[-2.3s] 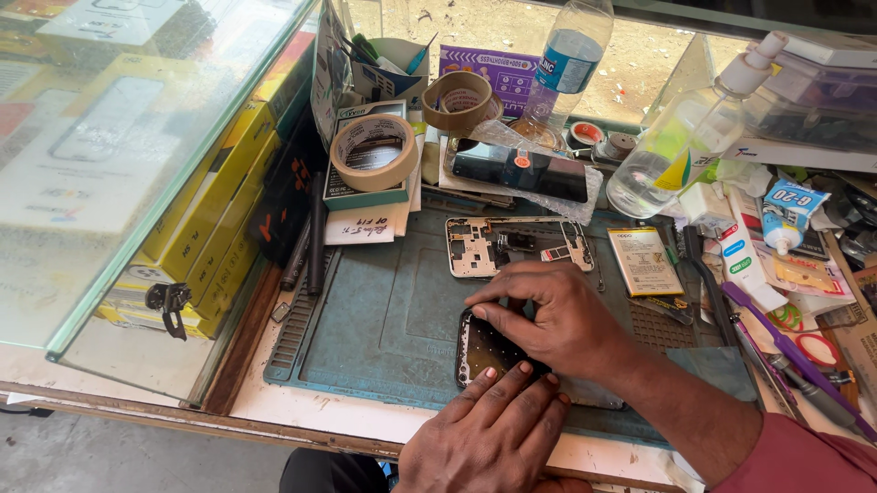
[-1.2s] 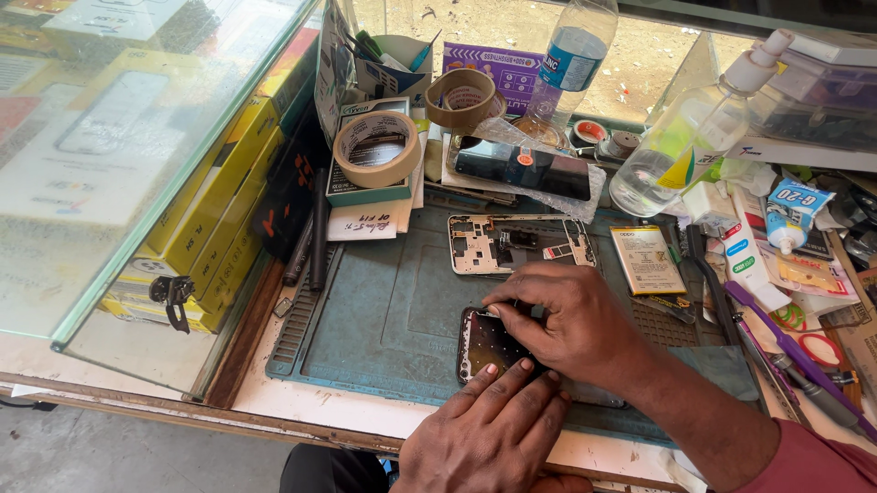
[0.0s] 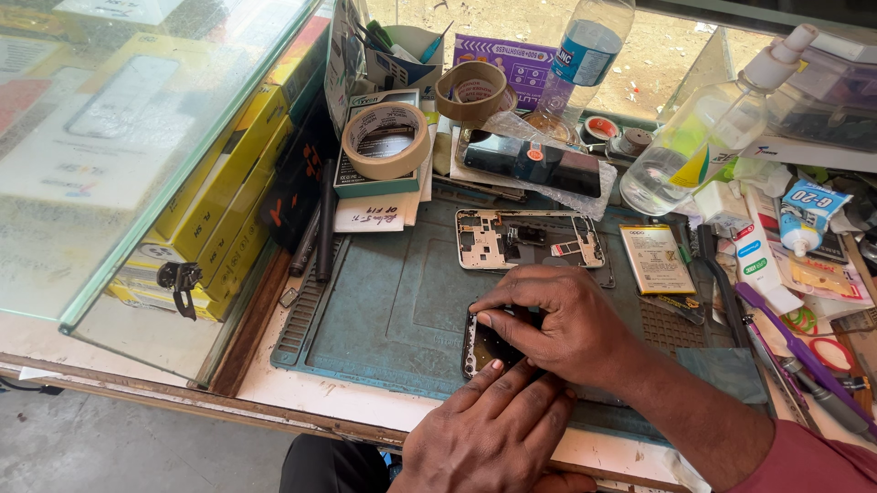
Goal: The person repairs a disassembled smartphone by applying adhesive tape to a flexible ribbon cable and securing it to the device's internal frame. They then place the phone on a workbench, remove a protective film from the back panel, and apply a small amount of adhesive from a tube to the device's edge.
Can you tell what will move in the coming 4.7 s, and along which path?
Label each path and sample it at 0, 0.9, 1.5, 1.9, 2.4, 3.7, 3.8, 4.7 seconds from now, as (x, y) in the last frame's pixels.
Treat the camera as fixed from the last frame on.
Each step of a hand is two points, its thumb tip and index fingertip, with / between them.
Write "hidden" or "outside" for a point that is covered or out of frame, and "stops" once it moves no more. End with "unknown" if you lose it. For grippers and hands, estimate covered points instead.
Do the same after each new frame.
small thin metal blade: (473, 315) (473, 321) (472, 330) (469, 348) (469, 362) hidden hidden (571, 266)
left hand: (573, 458)/(560, 391) (583, 476)/(556, 392) (585, 477)/(557, 393) (587, 472)/(555, 394) (585, 474)/(543, 406) (584, 481)/(552, 400) (586, 480)/(552, 400) (533, 454)/(567, 436)
right hand: (487, 319)/(480, 314) (485, 323)/(478, 317) (488, 333)/(478, 324) (485, 351)/(475, 339) (487, 365)/(475, 354) (498, 367)/(476, 368) (488, 369)/(477, 363) (587, 275)/(579, 253)

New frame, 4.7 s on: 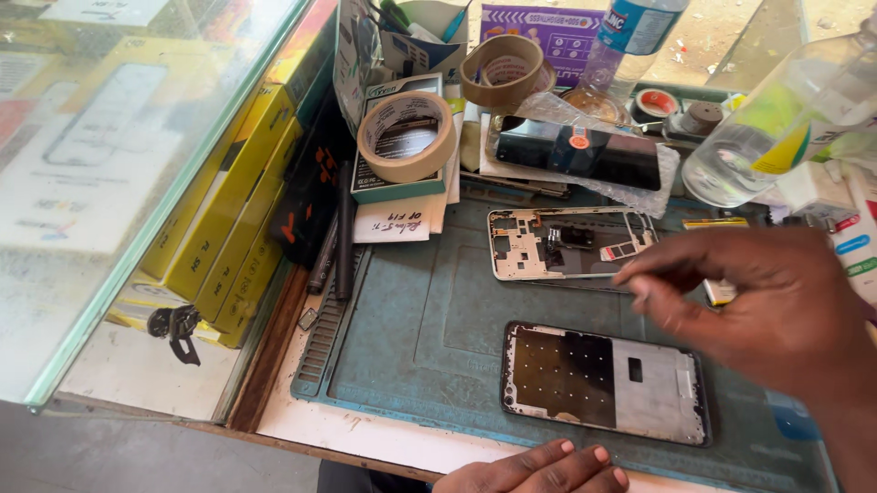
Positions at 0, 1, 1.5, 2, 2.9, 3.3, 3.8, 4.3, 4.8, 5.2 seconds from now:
blue and white glue tube: outside outside outside outside (615, 224) (557, 276) (535, 281) (531, 271) (553, 255) (557, 262)
small white glue tube cap: outside outside outside outside (733, 211) (653, 262) (680, 263) (702, 235) (693, 266) (697, 266)
small thin metal blade: (619, 285) (776, 256) (834, 231) outside hidden hidden hidden hidden hidden hidden
left hand: (573, 491)/(613, 475) outside (544, 225)/(522, 208) (520, 129)/(495, 131) (647, 306)/(681, 166) (584, 307)/(572, 281) (564, 293)/(567, 292) (561, 287)/(562, 279) (578, 282)/(559, 272) (586, 285)/(554, 278)
right hand: (640, 296)/(630, 270) (781, 256)/(794, 250) outside outside (761, 196)/(752, 186) (668, 244)/(662, 277) (664, 282)/(662, 250) (703, 240)/(707, 232) (705, 276)/(669, 253) (693, 258)/(685, 233)

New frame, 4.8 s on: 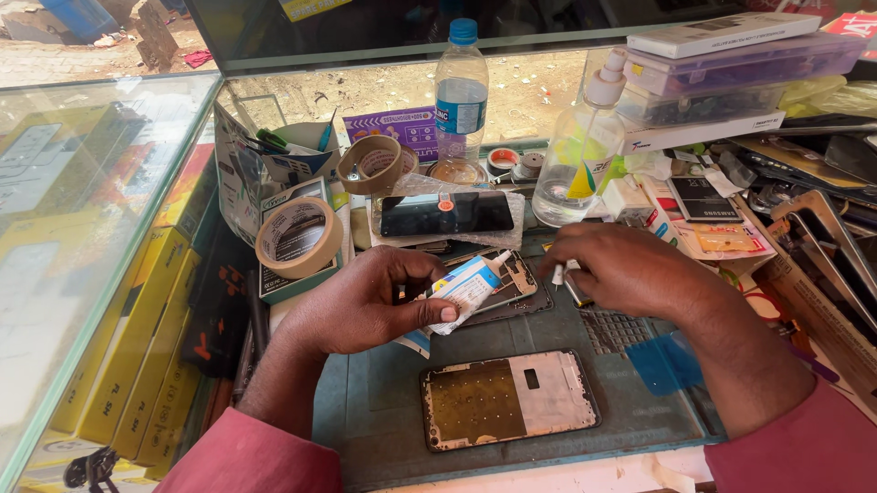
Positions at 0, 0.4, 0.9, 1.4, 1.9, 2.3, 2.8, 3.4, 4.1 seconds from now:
blue and white glue tube: (459, 296) (464, 301) (471, 298) (471, 291) (474, 291) (469, 293) (469, 293) (457, 259) (453, 249)
left hand: (456, 315)/(448, 311) (463, 316)/(444, 317) (466, 314)/(451, 304) (466, 306)/(449, 283) (463, 308)/(449, 281) (462, 309)/(446, 285) (462, 308)/(446, 286) (456, 283)/(445, 272) (449, 276)/(435, 266)
right hand: (567, 280)/(538, 268) (530, 271)/(518, 255) (531, 264)/(541, 270) (548, 243)/(548, 245) (543, 263)/(546, 257) (537, 267)/(541, 267) (534, 269)/(536, 268) (559, 232)/(533, 240) (591, 214)/(587, 262)

